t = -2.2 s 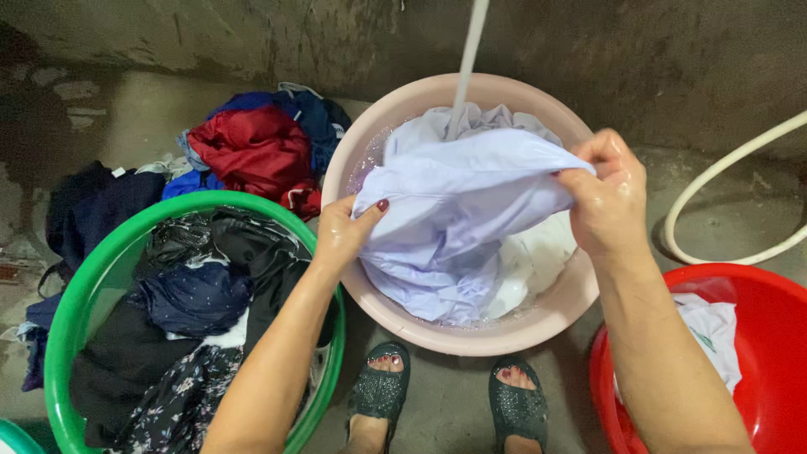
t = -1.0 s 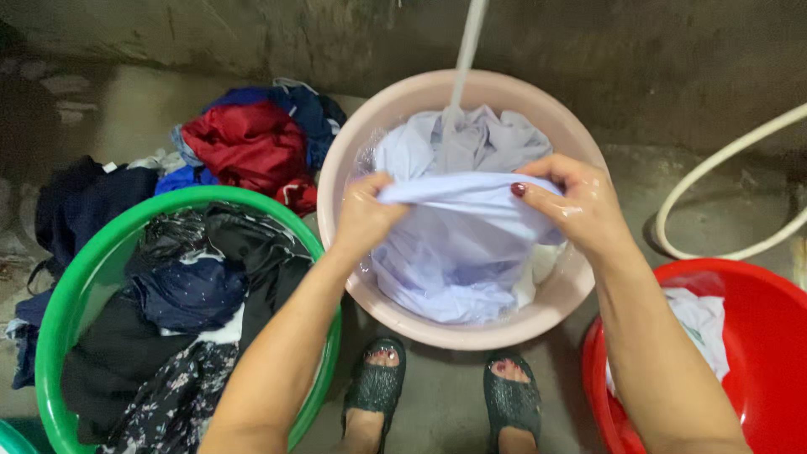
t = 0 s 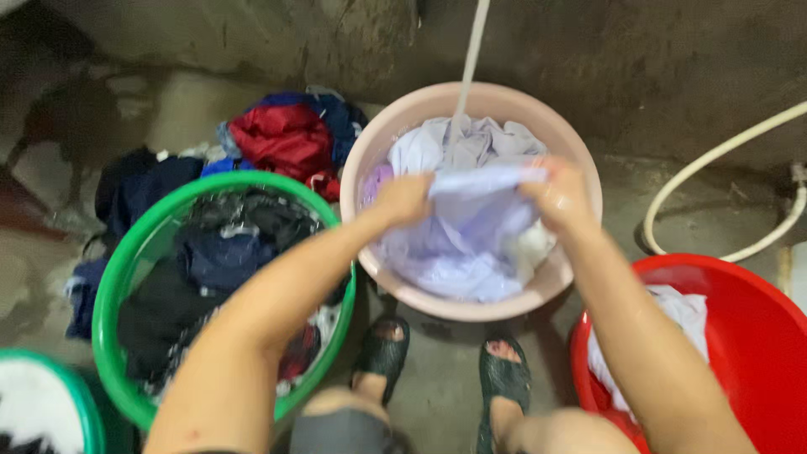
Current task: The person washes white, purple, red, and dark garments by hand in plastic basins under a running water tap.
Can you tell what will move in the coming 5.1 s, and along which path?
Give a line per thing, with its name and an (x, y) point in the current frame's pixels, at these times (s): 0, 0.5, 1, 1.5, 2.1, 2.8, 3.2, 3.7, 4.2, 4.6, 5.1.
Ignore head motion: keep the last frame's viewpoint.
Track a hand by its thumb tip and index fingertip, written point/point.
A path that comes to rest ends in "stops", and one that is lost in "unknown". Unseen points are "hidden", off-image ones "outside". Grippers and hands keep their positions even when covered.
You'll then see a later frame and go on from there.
pale lavender garment: (464, 230) (521, 155) (431, 248) (440, 246) (460, 196) (444, 220) (440, 234) (444, 262) (433, 241) (438, 243) (451, 247)
left hand: (431, 204)/(431, 180) (458, 96)/(463, 46) (424, 274)/(427, 242) (404, 265)/(405, 256) (455, 233)/(431, 161) (418, 208)/(420, 212) (451, 248)/(440, 209) (422, 268)/(425, 252) (446, 232)/(448, 220) (427, 265)/(428, 226) (420, 273)/(414, 228)
right hand: (519, 193)/(519, 179) (668, 41)/(684, 31) (454, 276)/(443, 255) (461, 265)/(464, 255) (484, 163)/(474, 148) (504, 223)/(510, 183) (467, 241)/(451, 184) (468, 266)/(458, 244) (427, 234)/(424, 204) (472, 255)/(465, 224) (486, 237)/(478, 214)

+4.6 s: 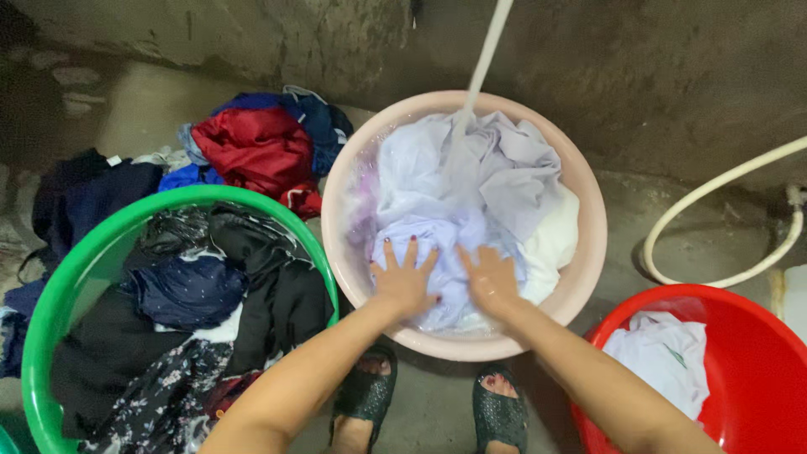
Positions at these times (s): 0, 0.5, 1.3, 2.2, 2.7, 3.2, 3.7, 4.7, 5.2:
pale lavender garment: (439, 262) (456, 271) (472, 222) (521, 211) (490, 242) (499, 297) (651, 393) hidden hidden
left hand: (427, 287)/(429, 245) (421, 300)/(415, 248) (474, 215)/(464, 189) (505, 281)/(438, 191) (512, 230)/(507, 218) (499, 259)/(505, 262) (604, 366)/(573, 336) outside outside
right hand: (475, 276)/(468, 241) (495, 261)/(486, 234) (524, 233)/(491, 222) (551, 199)/(533, 181) (500, 226)/(491, 220) (484, 299)/(486, 279) (657, 379)/(694, 374) outside outside

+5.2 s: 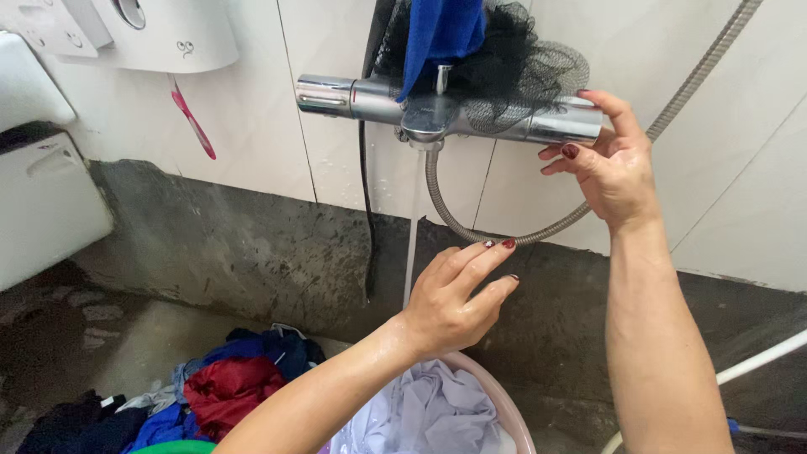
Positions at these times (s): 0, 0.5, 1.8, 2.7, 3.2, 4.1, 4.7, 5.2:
pale lavender shirt: (422, 410) (422, 410) (413, 440) outside outside outside outside outside
left hand: (495, 289)/(510, 279) (433, 360)/(439, 337) outside (331, 419)/(342, 391) outside (393, 426)/(399, 422) outside/(367, 437) outside
right hand: (570, 149)/(585, 95) (472, 316)/(482, 288) outside (503, 426)/(506, 391) (469, 437)/(463, 400) outside/(451, 450) (450, 425)/(451, 419) outside

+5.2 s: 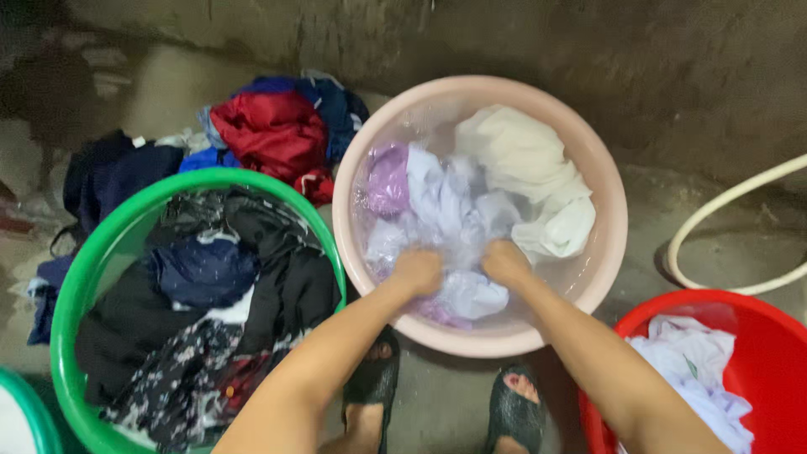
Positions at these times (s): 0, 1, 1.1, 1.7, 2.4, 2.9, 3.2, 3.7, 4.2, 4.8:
pale lavender shirt: (448, 233) (483, 223) (475, 226) (448, 238) (507, 236) (448, 225) (449, 235) (460, 241) (451, 244) (480, 222)
left hand: (442, 273)/(444, 259) (421, 206)/(415, 190) (438, 242)/(432, 221) (435, 269)/(431, 267) (421, 211)/(422, 200) (414, 273)/(437, 233) (421, 284)/(431, 263) (417, 240)/(436, 196) (415, 256)/(419, 242) (472, 251)/(444, 165)
right hand: (482, 258)/(480, 255) (562, 190)/(553, 182) (532, 207)/(528, 198) (472, 261)/(478, 241) (611, 204)/(609, 191) (471, 273)/(465, 259) (481, 267)/(476, 255) (485, 257)/(482, 242) (515, 238)/(516, 241) (527, 188)/(520, 166)

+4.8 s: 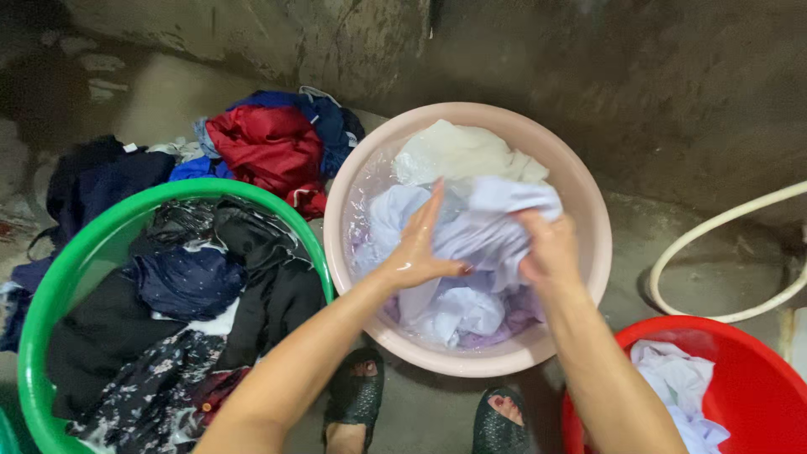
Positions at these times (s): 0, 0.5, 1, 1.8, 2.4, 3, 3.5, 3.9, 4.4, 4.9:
pale lavender shirt: (473, 246) (539, 192) (436, 205) (408, 228) (431, 237) (448, 247) (448, 261) (510, 213) (458, 204) (507, 250)
left hand: (464, 274)/(441, 190) (510, 275)/(496, 234) (445, 183)/(430, 169) (395, 281)/(412, 251) (437, 253)/(425, 211) (418, 305)/(426, 258) (413, 295)/(415, 251) (453, 300)/(439, 226) (400, 181)/(403, 173) (471, 240)/(480, 230)
right hand: (518, 216)/(512, 195) (652, 120)/(628, 107) (548, 235)/(598, 181) (445, 301)/(418, 258) (445, 245)/(454, 226) (487, 278)/(492, 245) (492, 264)/(493, 239) (574, 198)/(557, 165) (564, 236)/(535, 217) (524, 239)/(496, 224)

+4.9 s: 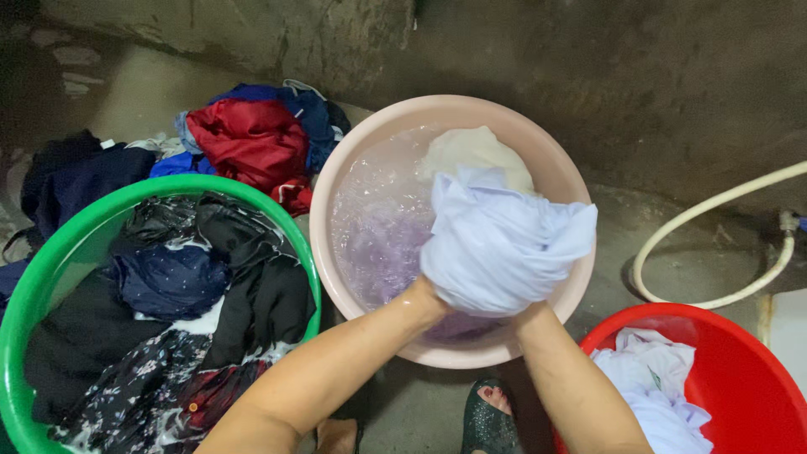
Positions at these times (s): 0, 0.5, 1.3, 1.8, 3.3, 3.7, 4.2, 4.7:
pale lavender shirt: (502, 246) (499, 234) (496, 209) (430, 270) (670, 394) stops
white garment: (477, 155) (477, 155) (477, 155) (477, 155) (505, 211) (467, 247) (461, 233) (464, 233)
left hand: (465, 235)/(475, 225) (454, 273)/(405, 191) (404, 200)/(467, 214) (415, 215)/(450, 226) (465, 307)/(464, 299) (387, 214)/(391, 209) (404, 244)/(380, 209) (377, 201)/(372, 192)
right hand: (518, 234)/(490, 218) (532, 228)/(512, 209) (544, 194)/(536, 188) (435, 280)/(430, 266) (543, 261)/(545, 225) (478, 263)/(466, 243) (452, 293)/(452, 240) (522, 227)/(534, 202)

